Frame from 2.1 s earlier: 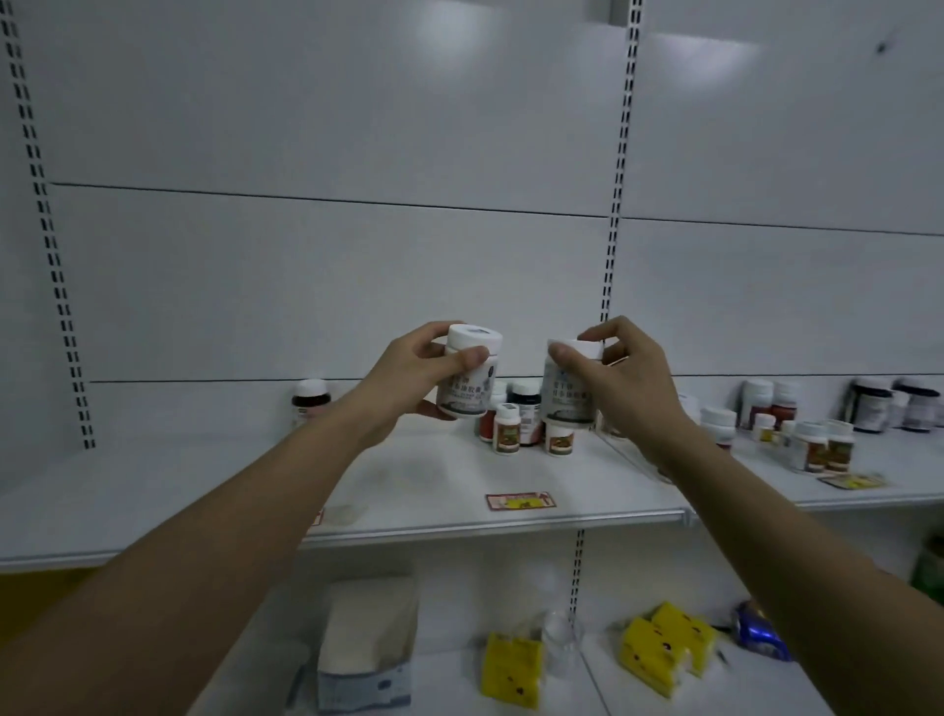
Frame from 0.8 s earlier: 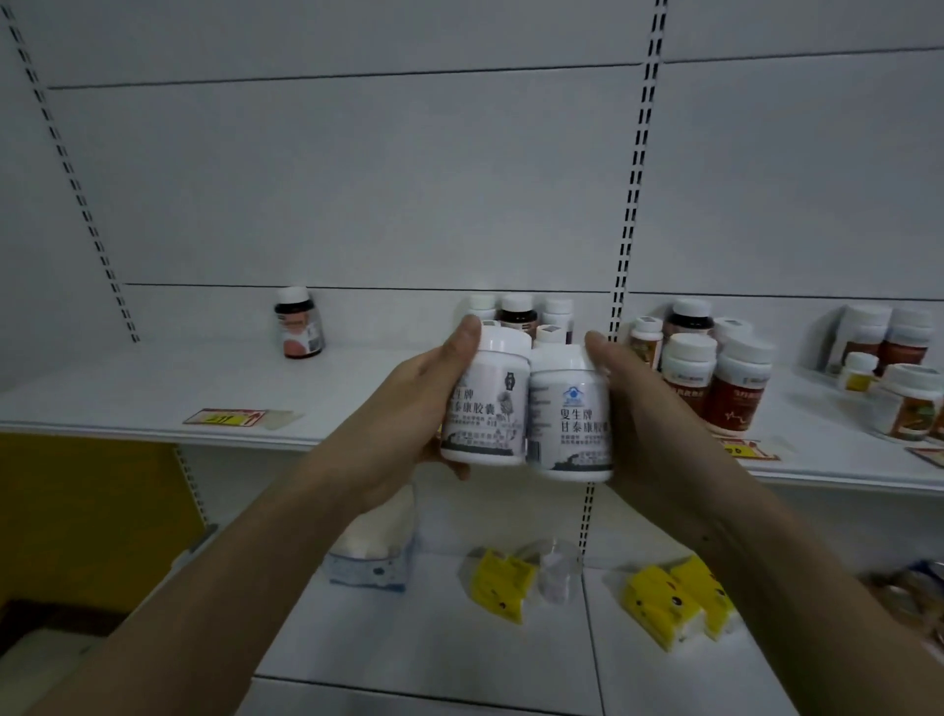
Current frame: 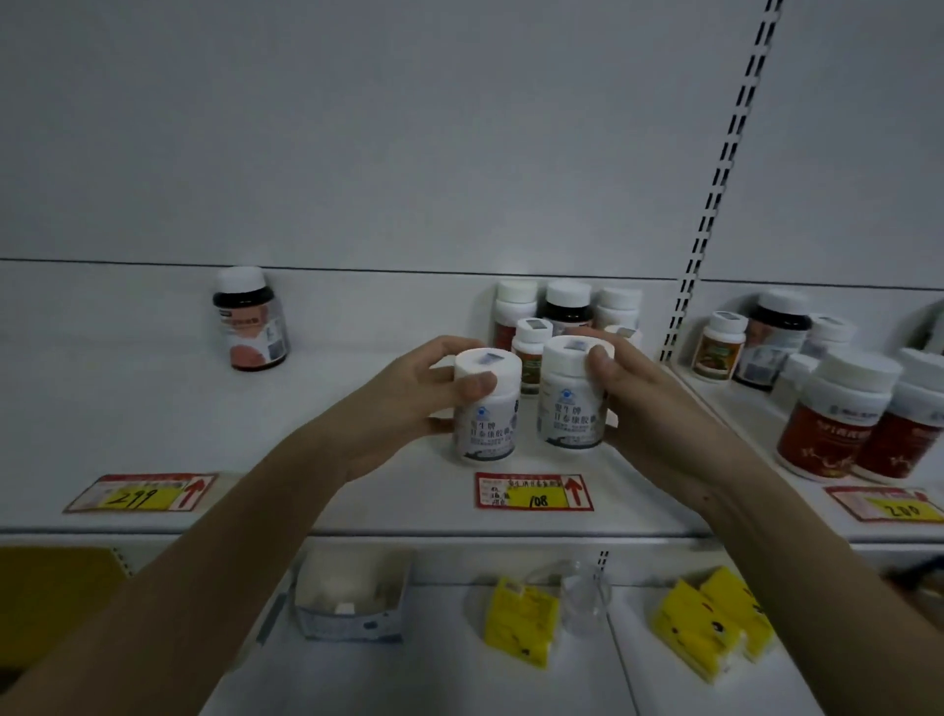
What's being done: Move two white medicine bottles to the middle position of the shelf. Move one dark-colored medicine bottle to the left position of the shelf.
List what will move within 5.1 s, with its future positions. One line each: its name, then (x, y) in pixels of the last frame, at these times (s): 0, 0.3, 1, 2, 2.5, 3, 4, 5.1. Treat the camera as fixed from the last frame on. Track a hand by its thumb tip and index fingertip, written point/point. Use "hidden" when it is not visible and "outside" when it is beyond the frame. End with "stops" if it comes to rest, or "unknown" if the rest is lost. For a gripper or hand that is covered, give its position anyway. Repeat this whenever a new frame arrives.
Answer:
white medicine bottle with grey-printed label: (574, 393) (575, 414) (559, 415) (551, 411) stops
dark bottle with pink label and white cap: (251, 319) (251, 319) (251, 319) (251, 319) (251, 319) (241, 321) (153, 396) (135, 400)
left hand: (492, 379)/(495, 353) (490, 406)/(492, 360) (487, 438)/(490, 379) (265, 260)/(275, 267) (112, 325)/(125, 323) (119, 315)/(135, 312) (122, 430)/(137, 352) (8, 266)/(33, 226)
right hand: (586, 352)/(559, 331) (596, 392)/(568, 361) (574, 414)/(563, 367) (479, 241)/(468, 266) (229, 284)/(249, 285) (208, 280)/(234, 259) (201, 381)/(246, 357) (280, 363)/(282, 371)

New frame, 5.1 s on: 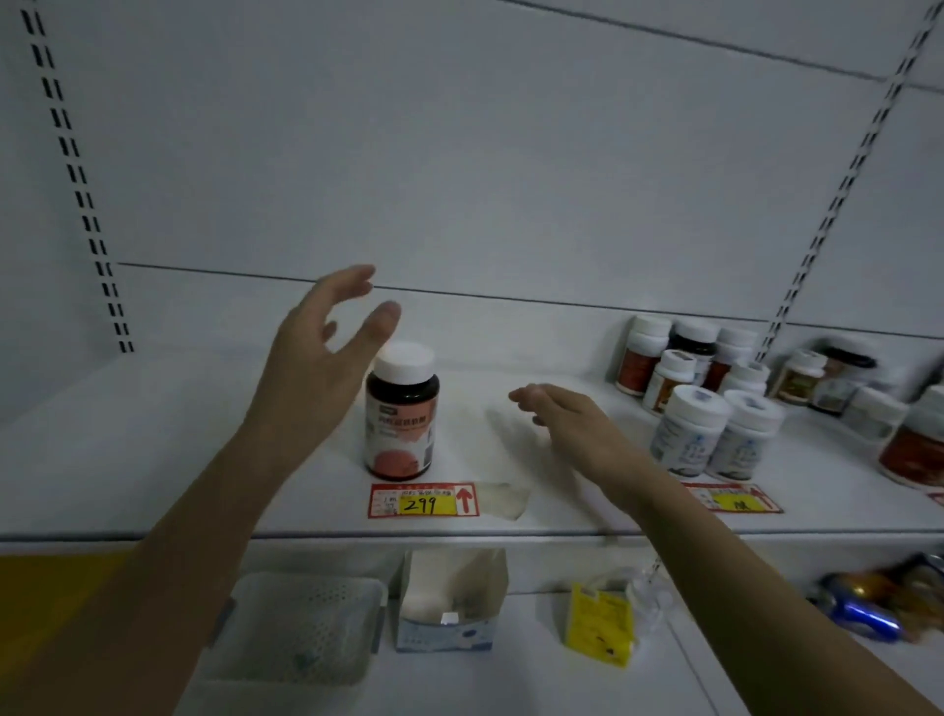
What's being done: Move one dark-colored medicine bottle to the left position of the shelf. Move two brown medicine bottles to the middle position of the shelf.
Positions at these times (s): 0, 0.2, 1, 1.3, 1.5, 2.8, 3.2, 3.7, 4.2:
small white bottle with orange-brown label: (670, 382) (671, 381) (675, 375) (668, 378) (667, 377) outside outside outside outside
small white bottle with orange-brown label: (745, 381) (745, 383) (746, 393) (736, 395) (733, 394) outside outside outside outside
left hand: (392, 297)/(380, 259) (542, 188)/(539, 176) (708, 370)/(687, 339) (694, 371)/(684, 351) (687, 379)/(684, 355) outside outside outside outside
right hand: (531, 385)/(507, 390) (611, 285)/(581, 305) (761, 371)/(736, 352) (751, 378)/(726, 352) (752, 381)/(727, 353) outside outside outside outside

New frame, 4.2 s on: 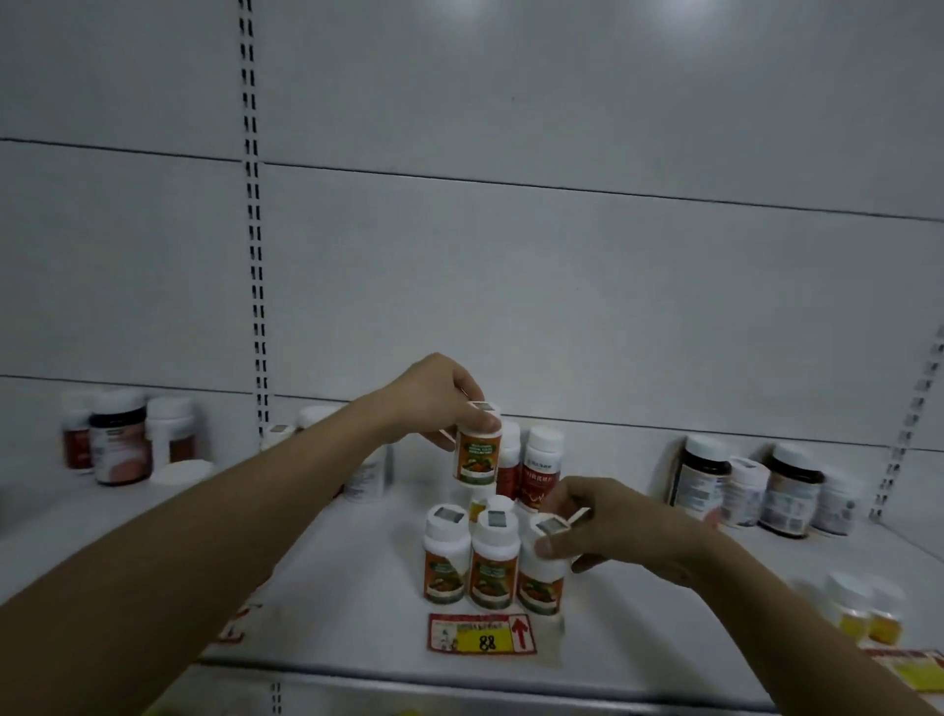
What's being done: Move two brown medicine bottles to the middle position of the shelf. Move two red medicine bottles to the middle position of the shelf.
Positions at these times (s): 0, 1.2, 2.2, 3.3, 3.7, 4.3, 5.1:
small white bottle with orange-brown label: (478, 446) (451, 501) (447, 510) stops
white bottle with red label: (80, 433) (80, 433) (80, 433) (80, 433) (80, 433) (82, 431) (26, 363)
white bottle with red label: (173, 431) (173, 431) (173, 431) (173, 431) (173, 431) (164, 441) (148, 403)
left hand: (499, 421)/(483, 410) (453, 489)/(460, 479) (349, 426)/(342, 420) outside (11, 365)/(28, 354) (78, 409)/(100, 388) (31, 345)/(58, 319)
right hand: (538, 546)/(537, 517) (567, 538)/(558, 527) (536, 410)/(523, 425) (13, 330)/(43, 351) (144, 352)/(170, 354) (149, 411)/(175, 397) (115, 374)/(151, 358)

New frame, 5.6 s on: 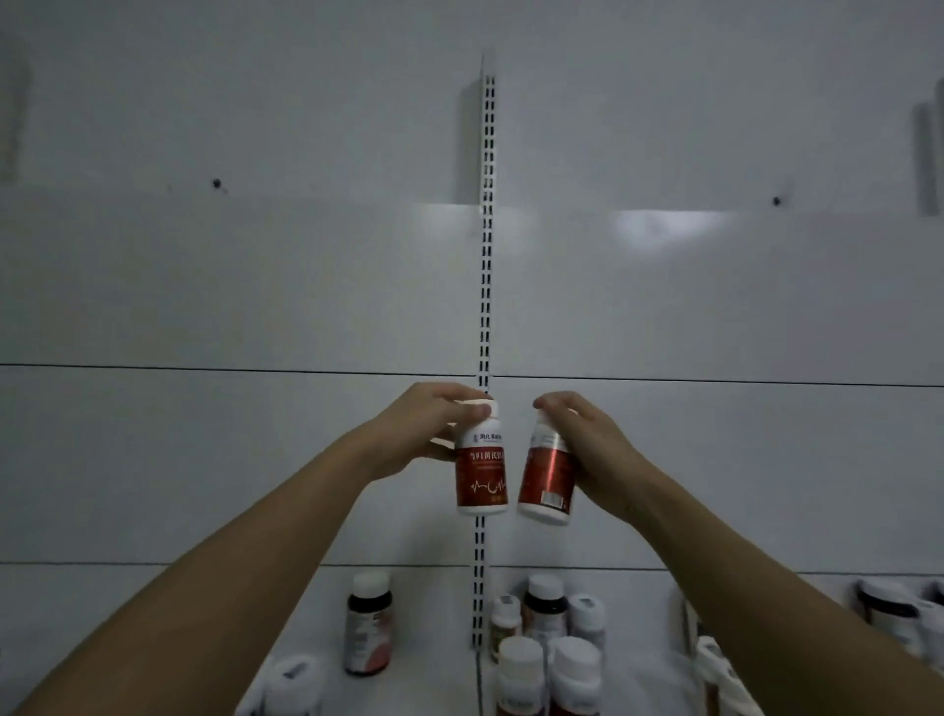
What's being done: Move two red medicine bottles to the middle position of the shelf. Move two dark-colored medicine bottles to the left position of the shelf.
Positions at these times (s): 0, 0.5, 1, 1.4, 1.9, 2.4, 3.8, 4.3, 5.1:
white bottle with red label: (479, 458) (577, 495) (556, 558) (506, 557) (497, 582) (510, 625) (519, 636) stops
white bottle with red label: (550, 466) (640, 502) (644, 552) (627, 597) (596, 597) (581, 607) (566, 633) stops
left hand: (486, 411)/(494, 405) (588, 449)/(589, 441) (563, 517)/(560, 495) (510, 524)/(509, 500) (501, 552)/(503, 525) (511, 616)/(522, 586) (517, 642)/(534, 611) (516, 579)/(523, 573) (497, 583)/(501, 569)
right hand: (540, 407)/(528, 409) (643, 443)/(621, 439) (624, 499)/(616, 486) (619, 566)/(604, 540) (589, 567)/(576, 545) (576, 585)/(561, 563) (556, 638)/(549, 614) (564, 573)/(562, 574) (571, 572)/(572, 566)

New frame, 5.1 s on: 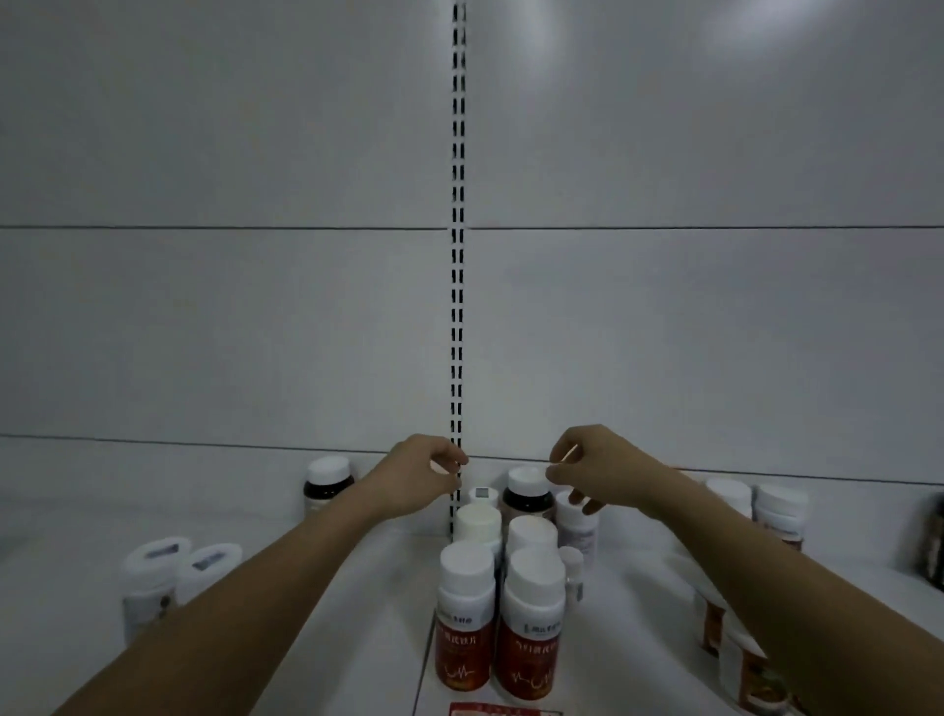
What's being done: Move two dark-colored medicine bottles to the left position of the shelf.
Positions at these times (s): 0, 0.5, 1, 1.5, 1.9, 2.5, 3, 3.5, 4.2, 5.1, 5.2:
small white bottle with orange-brown label: (482, 497) (481, 499) (461, 451) (411, 460) (164, 556) outside (58, 471) outside outside outside outside
dark bottle with pink label and white cap: (528, 497) (526, 500) (532, 441) (526, 434) (388, 491) (139, 566) (203, 474) (94, 454) outside stops
left hand: (459, 478)/(468, 462) (495, 511)/(495, 488) (463, 437)/(455, 420) (404, 420)/(395, 394) (203, 480)/(202, 448) outside (92, 427)/(110, 399) outside outside outside outside
right hand: (548, 471)/(553, 463) (520, 493)/(531, 476) (530, 413)/(532, 397) (512, 358)/(515, 360) (323, 388)/(392, 393) (99, 474)/(142, 462) (187, 421)/(217, 412) (77, 409)/(105, 388) outside outside outside

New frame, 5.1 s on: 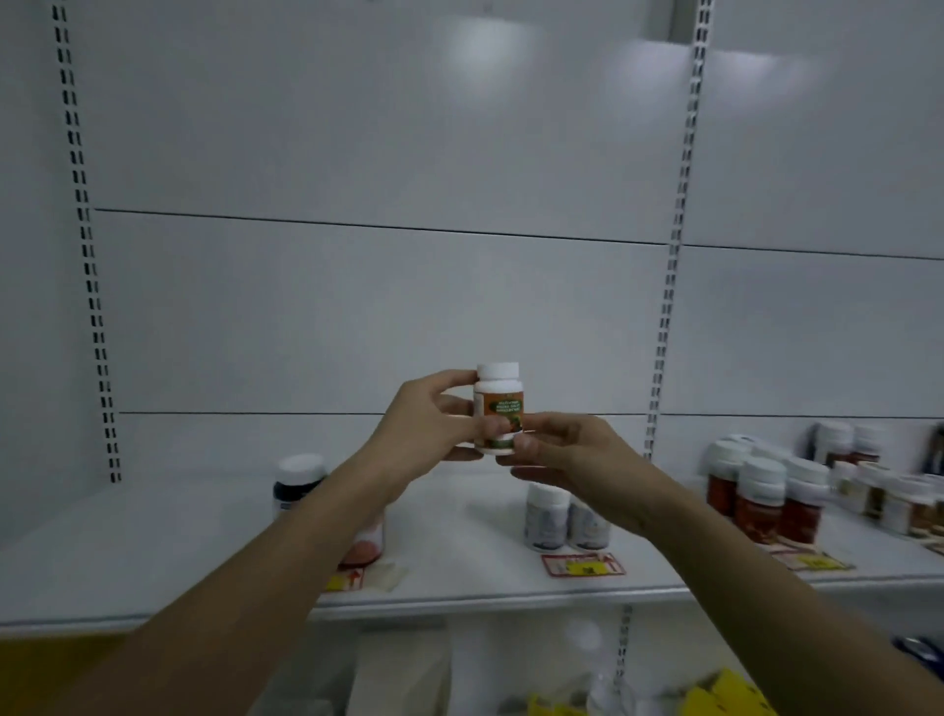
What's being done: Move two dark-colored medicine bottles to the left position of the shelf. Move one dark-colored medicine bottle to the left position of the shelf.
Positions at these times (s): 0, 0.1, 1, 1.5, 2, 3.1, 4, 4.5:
small white bottle with orange-brown label: (499, 407) (555, 436) outside outside (904, 458) (910, 461) hidden hidden
left hand: (506, 430)/(491, 379) (561, 465)/(547, 404) outside (848, 508)/(831, 504) (844, 514)/(833, 503) (867, 497)/(860, 489) (629, 422)/(616, 408) (580, 453)/(552, 432)
right hand: (516, 438)/(502, 428) (581, 430)/(567, 414) outside outside (896, 437)/(886, 439) (906, 441)/(891, 444) (714, 387)/(708, 393) (595, 417)/(584, 406)

